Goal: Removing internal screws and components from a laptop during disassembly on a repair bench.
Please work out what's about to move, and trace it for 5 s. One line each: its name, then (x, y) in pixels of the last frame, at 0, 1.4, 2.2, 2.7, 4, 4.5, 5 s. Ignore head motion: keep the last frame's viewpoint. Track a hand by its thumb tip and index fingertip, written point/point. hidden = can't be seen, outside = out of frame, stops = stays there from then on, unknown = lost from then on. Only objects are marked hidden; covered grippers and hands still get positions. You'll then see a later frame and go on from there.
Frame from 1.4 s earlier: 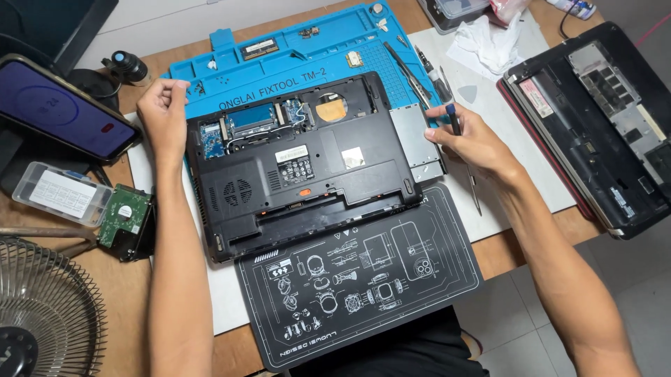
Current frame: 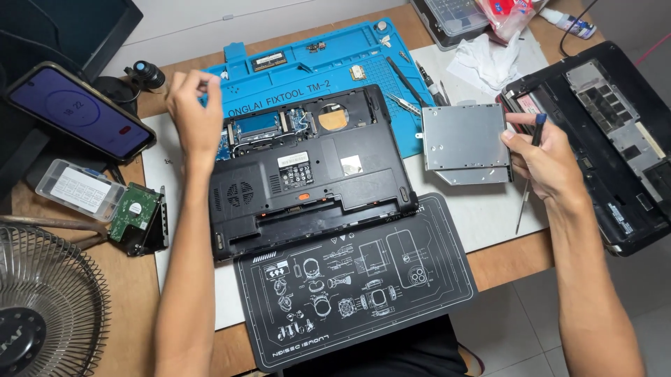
silver optical drive: (465, 140) (633, 130) (628, 136) (628, 136) (628, 136) (628, 136) hidden
black screwdriver with blue cap: (530, 168) outside (467, 144) (478, 140) (381, 65) (241, 78) (135, 85)
silver tweezers: (404, 104) (404, 104) (442, 99) hidden hidden (438, 110) (438, 110)
thin black pry tool: (405, 80) (405, 80) (404, 82) (425, 75) hidden (418, 76) (418, 76)
left hand: (212, 78)/(218, 83) (572, 106)/(584, 105) (397, 94)/(418, 94) (422, 82)/(431, 90) (355, 104)/(370, 94) (229, 120)/(243, 113) (166, 115)/(189, 106)
right hand: (504, 134)/(506, 119) (668, 141)/outside (435, 134)/(445, 123) (456, 121)/(465, 116) (380, 57)/(386, 38) (232, 73)/(238, 49) (142, 81)/(130, 46)

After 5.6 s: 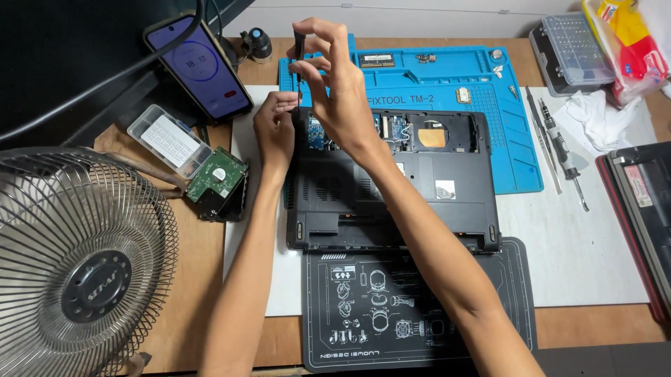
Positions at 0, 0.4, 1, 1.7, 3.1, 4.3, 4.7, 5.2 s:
black screwdriver with blue cap: (299, 63) (298, 64) (301, 70) (304, 70) (302, 89) (301, 104) stops
right hand: (298, 62)/(303, 28) (293, 58)/(302, 26) (296, 71)/(305, 34) (297, 72)/(308, 33) (289, 97)/(309, 65) (283, 99)/(293, 79) (305, 84)/(300, 66) (307, 88)/(305, 72)

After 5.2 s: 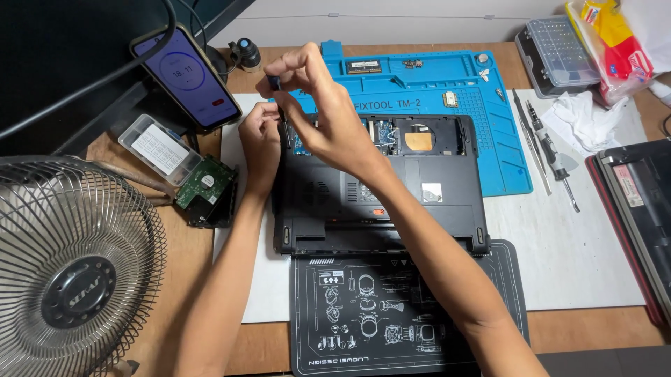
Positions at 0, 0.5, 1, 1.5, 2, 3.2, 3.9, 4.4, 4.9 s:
black screwdriver with blue cap: (280, 107) (278, 109) (277, 100) (322, 62) (333, 58) (368, 72) (319, 92) (319, 97) (324, 92)
left hand: (269, 125)/(284, 111) (269, 124)/(283, 110) (270, 124)/(282, 114) (281, 102)/(296, 105) (299, 108)/(302, 106) (301, 91)/(293, 101) (288, 108)/(296, 115) stops
right hand: (282, 94)/(278, 78) (280, 94)/(274, 79) (275, 95)/(272, 66) (329, 42)/(362, 8) (350, 32)/outside (364, 49)/(376, 21) (310, 88)/(324, 60) (310, 97)/(327, 67) (313, 91)/(330, 66)

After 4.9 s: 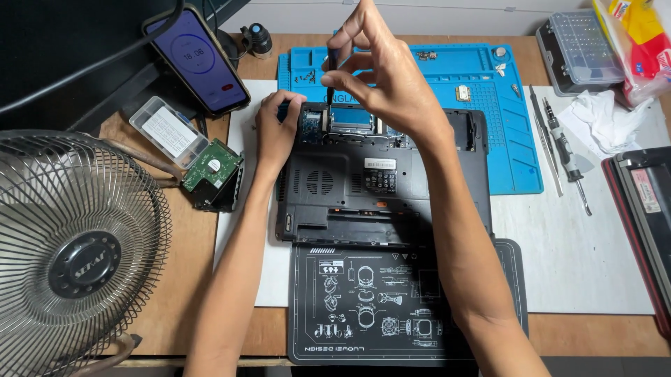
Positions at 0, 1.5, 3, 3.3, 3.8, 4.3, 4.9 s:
black screwdriver with blue cap: (331, 79) (427, 63) (408, 73) (442, 131) (439, 155) (448, 189) (408, 187)
right hand: (320, 77)/(338, 51) (443, 15)/(451, 15) (420, 35)/(456, 2) (456, 115)/(492, 94) (443, 143)/(480, 130) (464, 186)/(488, 174) (418, 188)/(458, 177)

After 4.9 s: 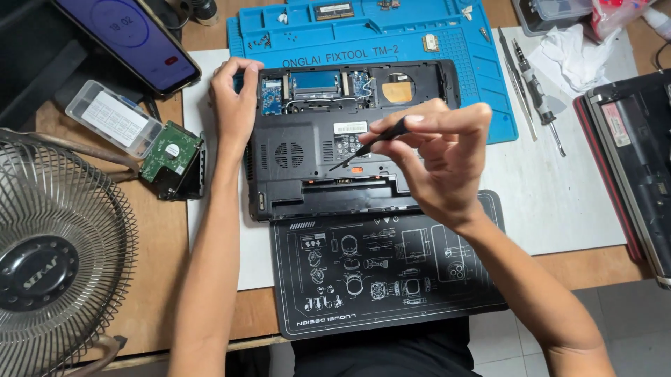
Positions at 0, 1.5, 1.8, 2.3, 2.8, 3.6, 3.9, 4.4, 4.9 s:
black screwdriver with blue cap: (372, 143) (549, 183) (546, 185) (546, 193) (563, 194) (565, 192) (557, 185) (560, 191) (551, 186)
left hand: (251, 66)/(261, 75) (255, 64)/(265, 71) (256, 63)/(267, 69) (342, 75)/(347, 71) (538, 197)/(539, 200) (547, 207)/(537, 204) (538, 201)/(574, 174) (553, 203)/(535, 194) (526, 229)/(514, 183)
right hand: (384, 144)/(421, 125) (574, 178)/(620, 173) (564, 182)/(612, 177) (556, 194)/(600, 190) (568, 201)/(618, 195) (549, 209)/(610, 189) (582, 190)/(603, 180) (548, 208)/(621, 186) (562, 192)/(611, 180)

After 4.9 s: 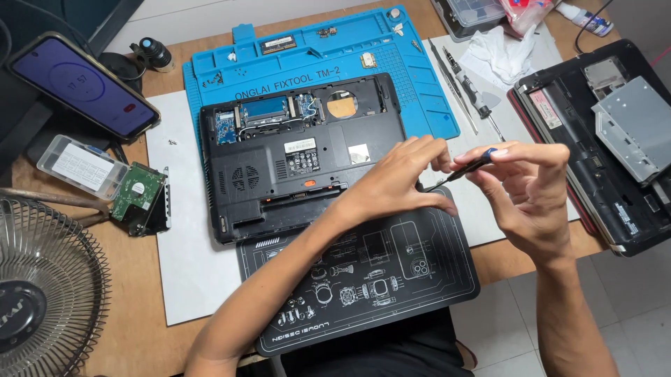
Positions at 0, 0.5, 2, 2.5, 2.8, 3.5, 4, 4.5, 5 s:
black screwdriver with blue cap: (461, 172) (474, 147) (403, 33) (402, 33) (407, 26) (401, 14) stops
left hand: (459, 215)/(445, 175) (417, 181)/(411, 181) (392, 170)/(377, 173) (389, 166)/(377, 173) (348, 125)/(343, 130) (213, 78)/(214, 82) (215, 79)/(215, 75) (271, 70)/(266, 57) (350, 55)/(347, 54)
right hand: (475, 176)/(503, 159) (495, 144)/(552, 128) (417, 5)/outside outside outside outside outside outside outside

